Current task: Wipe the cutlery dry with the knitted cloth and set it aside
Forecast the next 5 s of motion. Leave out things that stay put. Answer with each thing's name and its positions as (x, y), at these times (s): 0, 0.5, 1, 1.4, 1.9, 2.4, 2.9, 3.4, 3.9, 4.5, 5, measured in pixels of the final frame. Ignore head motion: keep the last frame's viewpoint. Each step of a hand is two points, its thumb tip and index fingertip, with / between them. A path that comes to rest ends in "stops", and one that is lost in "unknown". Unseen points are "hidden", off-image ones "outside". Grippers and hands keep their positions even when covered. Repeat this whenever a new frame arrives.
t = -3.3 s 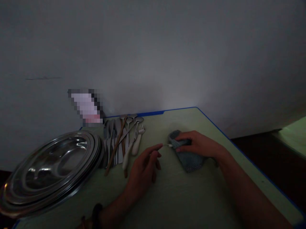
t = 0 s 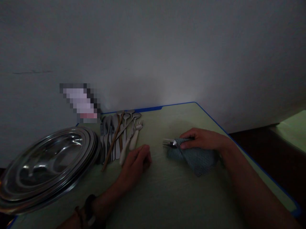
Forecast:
white-handled fork: (174, 144) (157, 152) (160, 151) (160, 150) (153, 150) (153, 150) (152, 150) (151, 150) (153, 148) (159, 159) (159, 159)
blue-grey knitted cloth: (195, 157) (178, 158) (181, 161) (182, 158) (174, 156) (171, 151) (168, 143) (164, 150) (167, 146) (176, 165) (180, 169)
left hand: (150, 146)/(150, 164) (155, 151)/(156, 159) (155, 149)/(155, 158) (155, 149)/(155, 158) (153, 146)/(153, 155) (151, 147)/(152, 154) (150, 146)/(153, 153) (151, 151)/(154, 154) (149, 146)/(152, 154) (159, 155)/(156, 162) (156, 155)/(155, 163)
right hand: (181, 150)/(181, 152) (166, 156)/(160, 148) (163, 148)/(169, 153) (166, 149)/(170, 150) (166, 147)/(161, 139) (169, 137)/(162, 133) (172, 139)/(167, 139) (159, 156)/(153, 144) (159, 155)/(156, 147) (164, 159)/(170, 160) (163, 160)/(169, 159)

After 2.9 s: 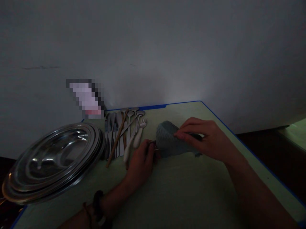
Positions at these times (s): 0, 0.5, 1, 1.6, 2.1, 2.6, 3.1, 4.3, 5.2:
white-handled fork: (157, 148) (155, 148) (157, 146) (164, 157) (163, 157) (167, 150) (169, 147) (164, 151) (165, 149)
blue-grey knitted cloth: (174, 141) (169, 149) (172, 145) (181, 165) (184, 169) (195, 164) (195, 159) (190, 165) (189, 163)
left hand: (155, 144)/(157, 151) (155, 149)/(159, 152) (154, 144)/(156, 152) (163, 153)/(160, 160) (161, 153)/(159, 161) (160, 148)/(159, 157) (159, 149)/(158, 142) (158, 145)/(161, 152) (156, 145)/(161, 152)
right hand: (178, 138)/(173, 137) (164, 154)/(157, 142) (164, 153)/(160, 145) (168, 158)/(174, 159) (168, 158)/(173, 158) (174, 154)/(179, 158) (175, 143)/(181, 151) (170, 154)/(177, 158) (169, 146)/(176, 154)

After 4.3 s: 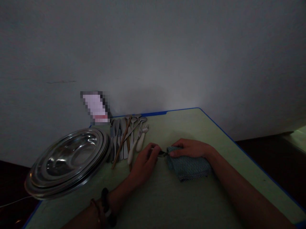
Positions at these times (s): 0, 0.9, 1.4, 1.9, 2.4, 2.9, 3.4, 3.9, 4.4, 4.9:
white-handled fork: (165, 153) (165, 151) (162, 147) (164, 150) (167, 156) (163, 157) (161, 148) (167, 148) (169, 153) (169, 145)
blue-grey knitted cloth: (189, 166) (187, 163) (183, 163) (184, 161) (189, 168) (185, 171) (181, 158) (191, 161) (193, 165) (192, 161)
left hand: (159, 147)/(162, 154) (157, 147)/(162, 154) (158, 149)/(160, 142) (164, 152)/(164, 165) (165, 154)/(166, 162) (164, 151)/(163, 167) (155, 144)/(156, 157) (160, 144)/(159, 161) (163, 155)/(161, 156) (157, 149)/(155, 139)
right hand: (170, 155)/(177, 160) (169, 148)/(175, 156) (168, 149)/(169, 152) (173, 155)/(174, 155) (173, 157)/(176, 161) (166, 160)/(172, 163) (168, 145)/(176, 150) (173, 152)/(180, 154) (175, 155)/(183, 159) (175, 150)/(181, 154)

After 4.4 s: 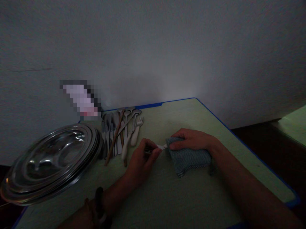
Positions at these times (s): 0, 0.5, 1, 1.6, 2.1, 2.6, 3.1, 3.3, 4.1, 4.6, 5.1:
white-handled fork: (164, 146) (164, 138) (167, 154) (151, 147) (159, 150) (165, 150) (162, 150) (163, 150) (163, 149) (158, 152) (158, 141)
blue-grey knitted cloth: (189, 158) (189, 153) (196, 162) (177, 170) (183, 168) (190, 159) (187, 161) (188, 159) (186, 159) (182, 166) (179, 144)
left hand: (158, 149)/(156, 150) (152, 143)/(149, 133) (162, 156)/(160, 157) (155, 145)/(151, 156) (152, 140)/(150, 155) (156, 154)/(159, 170) (157, 151)/(149, 171) (159, 153)/(150, 173) (158, 150)/(150, 170) (160, 153)/(150, 171) (147, 137)/(155, 150)
right hand: (170, 149)/(179, 152) (170, 143)/(176, 147) (176, 152)/(179, 155) (156, 157)/(169, 159) (165, 157)/(173, 159) (171, 150)/(175, 151) (167, 151)/(174, 153) (168, 151)/(175, 152) (167, 149)/(173, 151) (162, 157)/(170, 157) (171, 137)/(164, 133)

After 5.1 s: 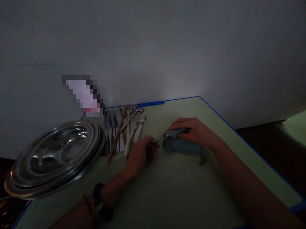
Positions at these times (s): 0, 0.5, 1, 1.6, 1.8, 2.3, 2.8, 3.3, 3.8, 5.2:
white-handled fork: (162, 140) (162, 147) (159, 126) (148, 104) (145, 94) (144, 103) (154, 105) (123, 83) (103, 89) hidden
blue-grey knitted cloth: (183, 143) (185, 164) (186, 145) (182, 118) (170, 100) (181, 114) (190, 112) (180, 94) (173, 94) (138, 95)
left hand: (150, 135)/(158, 148) (160, 149)/(162, 151) (147, 121)/(153, 129) (133, 102)/(134, 114) (122, 91)/(133, 102) (134, 97)/(142, 110) (148, 103)/(149, 121) (108, 80)/(108, 100) (93, 72)/(101, 88) unknown
right hand: (175, 136)/(167, 131) (164, 153)/(169, 156) (166, 133)/(172, 135) (164, 108)/(168, 113) (165, 97)/(156, 96) (161, 105)/(157, 108) (168, 108)/(170, 113) (175, 74)/(167, 70) (172, 89)/(169, 82) (163, 100)/(149, 82)

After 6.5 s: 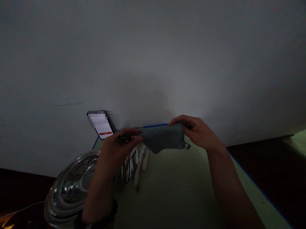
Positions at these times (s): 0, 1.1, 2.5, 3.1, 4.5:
white-handled fork: (133, 136) (138, 139) (140, 130) (138, 148) hidden
blue-grey knitted cloth: (163, 137) (155, 153) (163, 143) (158, 154) (161, 150)
left hand: (142, 138)/(140, 132) (145, 135)/(145, 135) (141, 129)/(142, 124) (124, 126)/(131, 126) (147, 146)/(148, 153)
right hand: (177, 128)/(169, 126) (162, 149)/(160, 144) (166, 139)/(166, 140) (156, 142)/(149, 149) (158, 145)/(150, 144)

